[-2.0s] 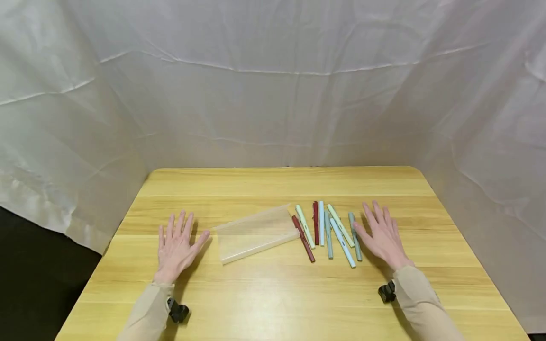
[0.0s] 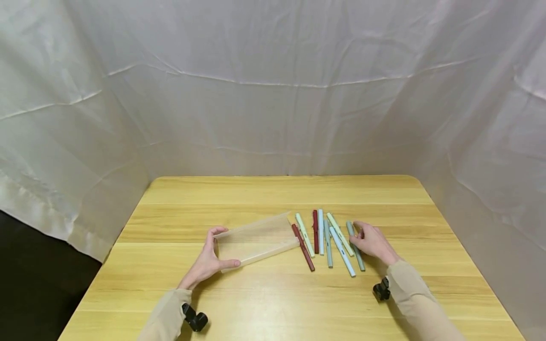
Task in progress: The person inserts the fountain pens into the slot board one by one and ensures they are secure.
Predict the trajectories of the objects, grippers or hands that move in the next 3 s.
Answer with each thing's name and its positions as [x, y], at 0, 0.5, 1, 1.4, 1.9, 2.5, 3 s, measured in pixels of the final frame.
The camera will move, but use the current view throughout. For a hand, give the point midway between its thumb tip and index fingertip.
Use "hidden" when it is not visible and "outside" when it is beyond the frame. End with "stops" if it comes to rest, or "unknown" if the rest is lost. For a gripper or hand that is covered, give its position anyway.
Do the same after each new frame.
gray-blue fountain pen: [356, 246] [357, 245] [357, 240] [354, 235] [352, 234] [343, 231] [329, 227]
right hand: [354, 229] [355, 231] [350, 230] [351, 224] [346, 222] [343, 219] [332, 216]

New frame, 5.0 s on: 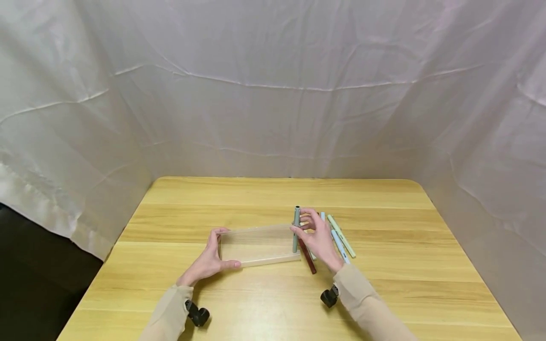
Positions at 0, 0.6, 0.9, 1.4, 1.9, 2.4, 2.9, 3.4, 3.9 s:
right hand: [295, 221] [294, 220] [293, 218] [292, 218] [291, 217] [291, 218] [293, 217] [334, 224] [347, 228]

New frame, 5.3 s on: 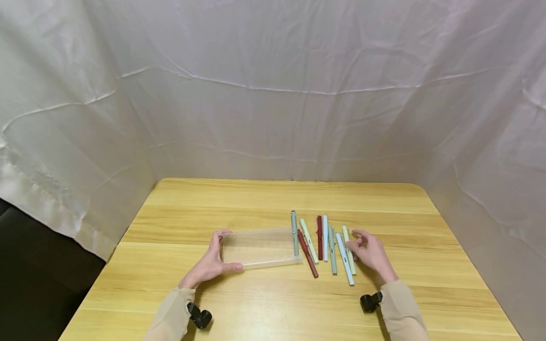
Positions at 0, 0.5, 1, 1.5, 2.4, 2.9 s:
pale green fountain pen: [350, 250] [350, 253] [352, 254] [351, 247] [344, 237] [331, 232]
right hand: [351, 237] [348, 239] [350, 241] [351, 232] [349, 222] [336, 220]

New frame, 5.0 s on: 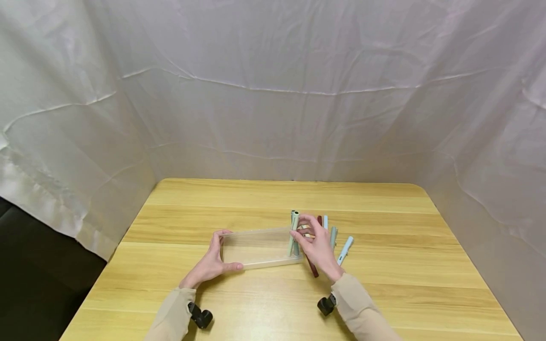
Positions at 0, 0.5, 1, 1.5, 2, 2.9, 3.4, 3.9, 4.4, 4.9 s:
right hand: [295, 225] [291, 226] [288, 227] [288, 226] [288, 223] [286, 222] [287, 222] [288, 222] [327, 225] [352, 233]

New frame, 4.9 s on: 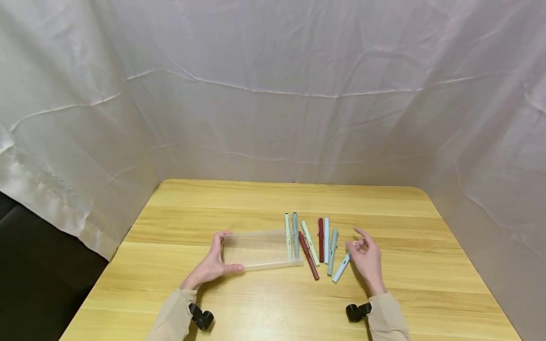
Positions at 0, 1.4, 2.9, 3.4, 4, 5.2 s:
light blue fountain pen: [344, 263] [346, 269] [347, 248] [338, 242] [326, 233] [294, 235]
right hand: [353, 236] [350, 247] [360, 237] [351, 231] [339, 222] [298, 223]

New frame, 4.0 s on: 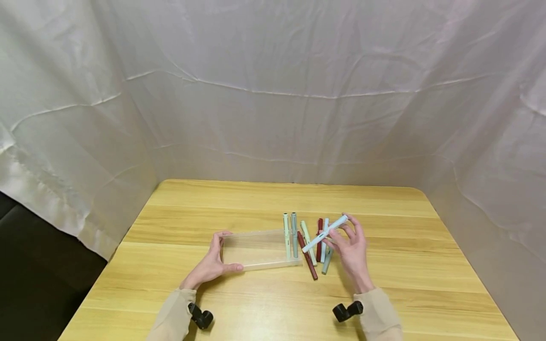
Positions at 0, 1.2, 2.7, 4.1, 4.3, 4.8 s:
light blue fountain pen: [325, 233] [293, 234] [283, 239] stops
right hand: [338, 222] [297, 223] [284, 228] stops

